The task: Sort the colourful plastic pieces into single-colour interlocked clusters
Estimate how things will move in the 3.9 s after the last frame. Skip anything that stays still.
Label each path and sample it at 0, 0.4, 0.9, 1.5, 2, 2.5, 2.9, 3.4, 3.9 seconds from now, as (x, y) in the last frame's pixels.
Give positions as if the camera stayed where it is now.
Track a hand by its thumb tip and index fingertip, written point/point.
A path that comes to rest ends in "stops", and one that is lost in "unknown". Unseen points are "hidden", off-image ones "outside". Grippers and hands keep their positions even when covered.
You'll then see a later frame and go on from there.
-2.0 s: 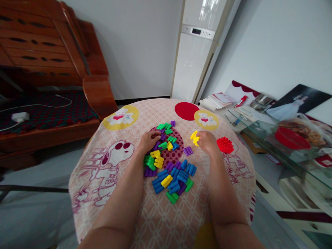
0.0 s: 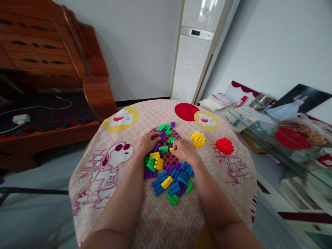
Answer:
yellow plastic piece: (172, 149) (188, 138) (194, 136) hidden hidden hidden hidden hidden hidden
yellow plastic piece: (155, 156) (155, 156) (155, 156) (156, 156) (157, 157) (185, 133) (192, 132) hidden hidden
yellow plastic piece: (159, 164) (159, 164) (159, 164) (159, 164) (158, 168) (159, 155) stops
right hand: (173, 149)/(174, 150) (190, 137)/(189, 139) (192, 138)/(193, 139) (161, 163)/(157, 162) (160, 167)/(160, 166) (188, 133)/(185, 132) (195, 129)/(191, 131) (180, 134)/(178, 136) (161, 154)/(161, 156)

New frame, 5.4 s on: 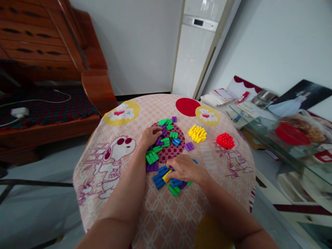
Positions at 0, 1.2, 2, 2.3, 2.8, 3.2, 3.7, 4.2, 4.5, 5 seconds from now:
blue plastic piece: (176, 142) (176, 142) (176, 142) (183, 143) (232, 156) stops
blue plastic piece: hidden (168, 150) (168, 150) (168, 150) (168, 150) (168, 150) (168, 150) (189, 142) (190, 145) (186, 140)
blue plastic piece: hidden (174, 152) (174, 152) (174, 152) (174, 152) (174, 152) (175, 152) (193, 148) (194, 150) hidden
left hand: (161, 133)/(163, 130) (161, 132)/(162, 129) (161, 132)/(163, 129) (161, 131)/(163, 129) (161, 132)/(162, 129) (161, 132)/(163, 129) (161, 132)/(163, 129) (162, 128)/(163, 124) (186, 141)/(188, 135) (187, 140)/(186, 136)
right hand: (167, 177)/(170, 173) (208, 134)/(206, 136) (179, 143)/(178, 139) (184, 146)/(182, 138) (232, 157)/(231, 152) (231, 155)/(233, 150) (180, 155)/(178, 150) (195, 148)/(193, 149) stops

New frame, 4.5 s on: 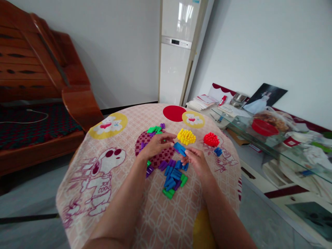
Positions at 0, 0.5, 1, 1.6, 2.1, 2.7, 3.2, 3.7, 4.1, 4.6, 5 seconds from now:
blue plastic piece: (178, 147) (174, 143) (184, 148) (218, 152) hidden hidden hidden hidden hidden hidden hidden
blue plastic piece: (183, 151) hidden hidden hidden hidden (191, 158) (193, 158) (218, 148) (224, 158) (225, 154) (222, 153)
left hand: (174, 144)/(176, 139) (175, 142)/(175, 140) (183, 149)/(183, 146) (167, 140)/(168, 138) (165, 141)/(166, 138) stops
right hand: (185, 151)/(183, 152) (183, 152)/(182, 151) (187, 151)/(187, 151) (218, 154)/(217, 155) (198, 154)/(196, 156) (192, 159)/(194, 162) (191, 161)/(193, 158) (216, 151)/(217, 146) (223, 160)/(224, 158) (222, 157)/(224, 153) (221, 156)/(221, 152)

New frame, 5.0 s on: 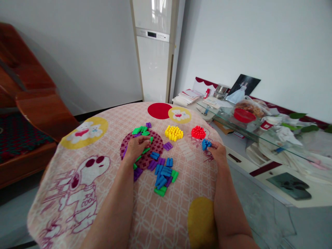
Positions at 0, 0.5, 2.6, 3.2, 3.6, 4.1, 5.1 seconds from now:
blue plastic piece: hidden hidden hidden hidden hidden (153, 170) (184, 161)
purple plastic piece: hidden hidden hidden hidden hidden (150, 161) (167, 154)
left hand: (151, 141)/(151, 139) (150, 141)/(152, 139) (150, 141)/(151, 139) (150, 141)/(151, 139) (150, 141)/(151, 139) (150, 141)/(151, 139) (170, 161)/(173, 158)
right hand: (208, 148)/(208, 143) (212, 145)/(210, 141) (206, 138)/(207, 142) (200, 138)/(201, 140) (161, 168)/(165, 170) (153, 176)/(158, 174) (185, 156)/(184, 156)

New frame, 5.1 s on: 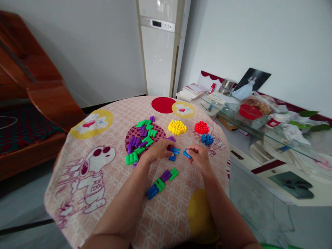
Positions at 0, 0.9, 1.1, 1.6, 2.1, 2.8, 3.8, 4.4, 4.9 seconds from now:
blue plastic piece: (187, 154) (212, 144) (211, 143) (209, 140) hidden hidden hidden hidden hidden
blue plastic piece: (175, 151) (175, 147) (175, 147) (175, 147) (178, 149) (187, 147) (206, 141) hidden hidden
blue plastic piece: (172, 157) (172, 157) (172, 157) (172, 157) (172, 157) (172, 157) (172, 157) (173, 157) (204, 137)
left hand: (173, 154)/(176, 151) (169, 152)/(174, 146) (169, 152)/(174, 146) (169, 150)/(174, 145) (174, 153)/(177, 146) (168, 148)/(172, 145) (167, 147)/(170, 143) stops
right hand: (187, 150)/(187, 150) (210, 145)/(212, 140) (209, 145)/(212, 138) (210, 143)/(210, 139) (183, 149)/(182, 151) (189, 148)/(191, 150) (205, 145)/(206, 142) (170, 160)/(171, 159) (202, 140)/(202, 141)

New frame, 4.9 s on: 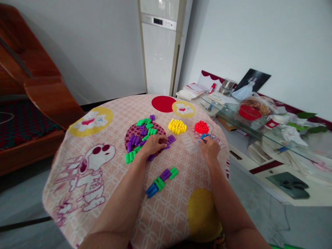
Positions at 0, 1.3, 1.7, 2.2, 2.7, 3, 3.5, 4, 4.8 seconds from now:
blue plastic piece: hidden hidden (161, 151) (201, 135) hidden hidden hidden hidden hidden
bunch of green and purple plastic pieces: (146, 122) (146, 122) (146, 122) (146, 122) (146, 122) (146, 122) (148, 123) (153, 131) (148, 148)
left hand: (167, 145)/(169, 143) (131, 134)/(133, 133) (131, 134)/(132, 132) (131, 134)/(133, 133) (130, 135)/(133, 133) (130, 133)/(130, 128) (151, 121)/(145, 112) (153, 134)/(155, 130) (133, 159)/(134, 149)
right hand: (202, 140)/(202, 141) (151, 145)/(154, 145) (159, 146)/(160, 147) (202, 131)/(203, 131) (191, 135)/(191, 137) (180, 143)/(181, 148) (179, 143)/(179, 147) (180, 142)/(179, 145) (168, 157)/(163, 159)

